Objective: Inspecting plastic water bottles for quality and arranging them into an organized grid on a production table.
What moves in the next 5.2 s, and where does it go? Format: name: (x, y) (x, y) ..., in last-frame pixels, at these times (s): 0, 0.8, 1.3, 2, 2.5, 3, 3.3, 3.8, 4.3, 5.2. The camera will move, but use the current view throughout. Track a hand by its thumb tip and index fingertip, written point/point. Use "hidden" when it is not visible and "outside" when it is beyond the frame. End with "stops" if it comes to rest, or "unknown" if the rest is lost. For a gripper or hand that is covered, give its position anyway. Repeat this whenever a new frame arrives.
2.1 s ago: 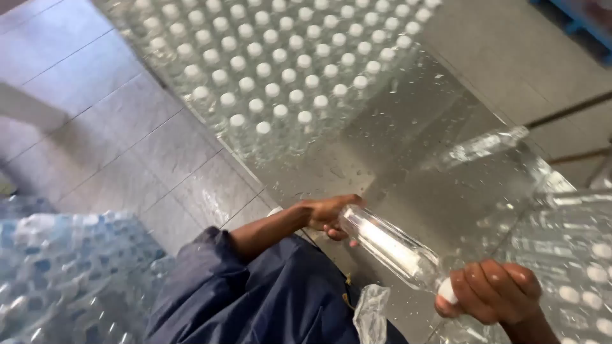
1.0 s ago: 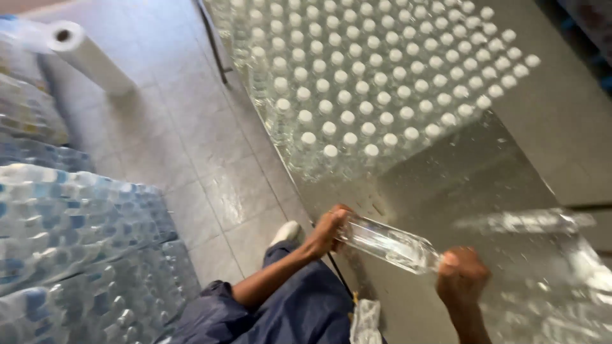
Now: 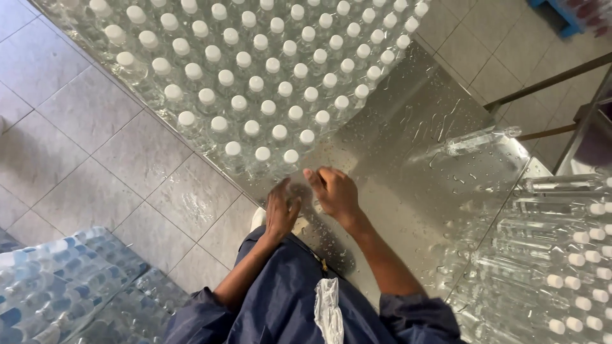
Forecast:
clear water bottle with white cap: hidden (516, 286) (468, 255) (398, 229) (406, 239) (391, 234) (405, 236) (406, 239) (388, 266) (297, 223)
left hand: (298, 198)/(290, 178) (482, 285)/(487, 263) (445, 256)/(437, 235) (378, 232)/(378, 202) (357, 206)/(364, 204) (358, 220)/(366, 208) (330, 202)/(376, 197) (355, 219)/(363, 218) (375, 304)/(393, 262) (270, 217)/(267, 210)
right hand: (307, 172)/(322, 189) outside (454, 301)/(448, 304) (398, 223)/(407, 208) (460, 244)/(466, 239) (426, 217)/(428, 233) (476, 206)/(468, 210) (464, 211)/(457, 222) (411, 223)/(402, 238) (307, 208)/(324, 220)

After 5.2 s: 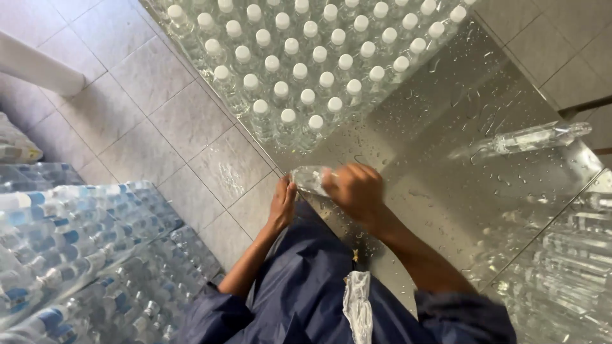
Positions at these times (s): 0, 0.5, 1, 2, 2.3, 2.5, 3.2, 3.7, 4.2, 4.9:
clear water bottle with white cap: (314, 181) (288, 160) (281, 149) hidden hidden hidden (283, 151) stops
clear water bottle with white cap: hidden hidden hidden (527, 318) (521, 316) (502, 298) (428, 178) (422, 190) (425, 216) (454, 259)
left hand: (293, 182)/(292, 177) (298, 173)/(278, 153) (289, 164)/(266, 152) (502, 324)/(521, 297) (501, 318)/(516, 299) (489, 308)/(497, 279) (414, 185)/(411, 168) (408, 201)/(416, 173) (400, 188)/(411, 204) (442, 256)/(470, 202)
right hand: (329, 172)/(344, 187) (315, 160)/(327, 182) (360, 209)/(356, 232) (433, 339)/outside (432, 341)/outside (464, 323)/(455, 332) (453, 193)/(464, 179) (442, 201)/(447, 183) (461, 237)/(486, 244) (481, 269)/(462, 273)

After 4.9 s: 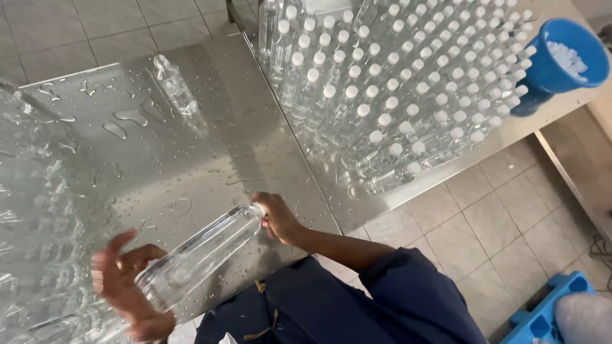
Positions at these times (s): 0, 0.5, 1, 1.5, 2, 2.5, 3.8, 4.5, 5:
clear water bottle with white cap: (201, 256) (229, 261) (220, 265) (242, 252) (148, 257) (112, 271) hidden hidden hidden
clear water bottle with white cap: hidden hidden hidden hidden hidden hidden hidden (282, 88) (265, 113)
left hand: (138, 317)/(115, 247) (190, 252)/(210, 253) (180, 265)/(182, 256) (187, 257)/(208, 255) (130, 286)/(123, 277) (139, 258)/(139, 261) (157, 135)/(163, 140) (267, 118)/(256, 93) (276, 124)/(258, 114)
right hand: (258, 199)/(261, 214) (266, 236)/(273, 232) (252, 225)/(255, 237) (261, 224)/(277, 225) (142, 231)/(174, 231) (42, 279)/(71, 258) (89, 56)/(106, 25) (264, 183)/(281, 162) (277, 188)/(295, 167)

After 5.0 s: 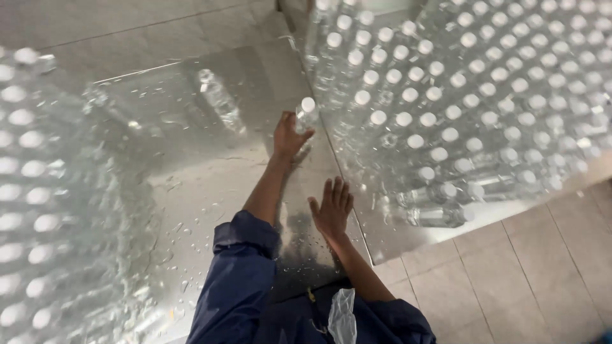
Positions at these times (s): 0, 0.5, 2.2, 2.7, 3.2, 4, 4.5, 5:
clear water bottle with white cap: (305, 118) (233, 171) (222, 221) (260, 263) (236, 235) (89, 103) (86, 91) (86, 91)
clear water bottle with white cap: hidden hidden hidden hidden hidden (301, 15) (301, 15) (322, 19)
left hand: (315, 130)/(297, 117) (250, 174)/(226, 156) (189, 251)/(192, 213) (197, 253)/(245, 255) (190, 275)/(190, 256) (196, 198)/(184, 187) (189, 198)/(182, 189) (192, 200)/(186, 193)
right hand: (309, 199)/(330, 179) (230, 162)/(218, 155) unknown

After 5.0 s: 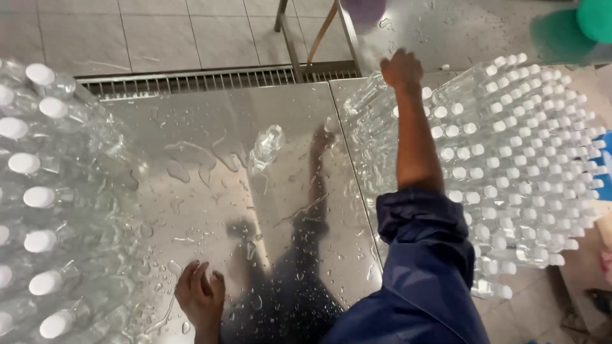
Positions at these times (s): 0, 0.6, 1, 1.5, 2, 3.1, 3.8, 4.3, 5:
clear water bottle with white cap: (366, 94) (338, 215) (284, 278) (274, 313) (273, 320) outside outside (277, 336) (276, 338)
left hand: (211, 272)/(204, 263) (292, 269)/(251, 241) (300, 304)/(282, 299) outside/(262, 301) (208, 320)/(247, 307) outside outside outside outside
right hand: (380, 59)/(397, 53) (352, 186)/(360, 178) (268, 263)/(277, 254) (262, 319)/(268, 300) outside/(333, 316) outside outside (323, 294)/(320, 293) (313, 287)/(331, 299)

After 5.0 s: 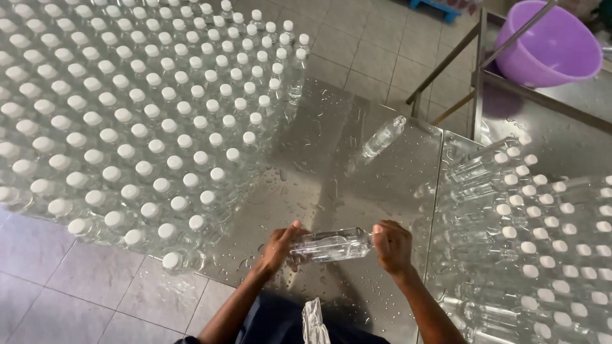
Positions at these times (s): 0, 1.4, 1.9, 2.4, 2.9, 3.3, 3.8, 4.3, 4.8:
clear water bottle with white cap: hidden (480, 152) (464, 168) (365, 216) (345, 213) (345, 214) (343, 216) (344, 218) (346, 257)
left hand: (296, 223)/(310, 229) (295, 206)/(294, 198) (302, 205)/(299, 199) (360, 230)/(347, 214) (349, 224)/(339, 205) (345, 225)/(340, 203) (349, 229)/(337, 203) (347, 231)/(337, 205) (344, 273)/(339, 239)
right hand: (377, 225)/(383, 245) (376, 105)/(381, 100) (467, 161)/(480, 158) (375, 201)/(384, 205) (363, 194)/(361, 212) (362, 199)/(359, 216) (358, 210)/(357, 206) (354, 213)/(364, 204) (350, 250)/(369, 249)

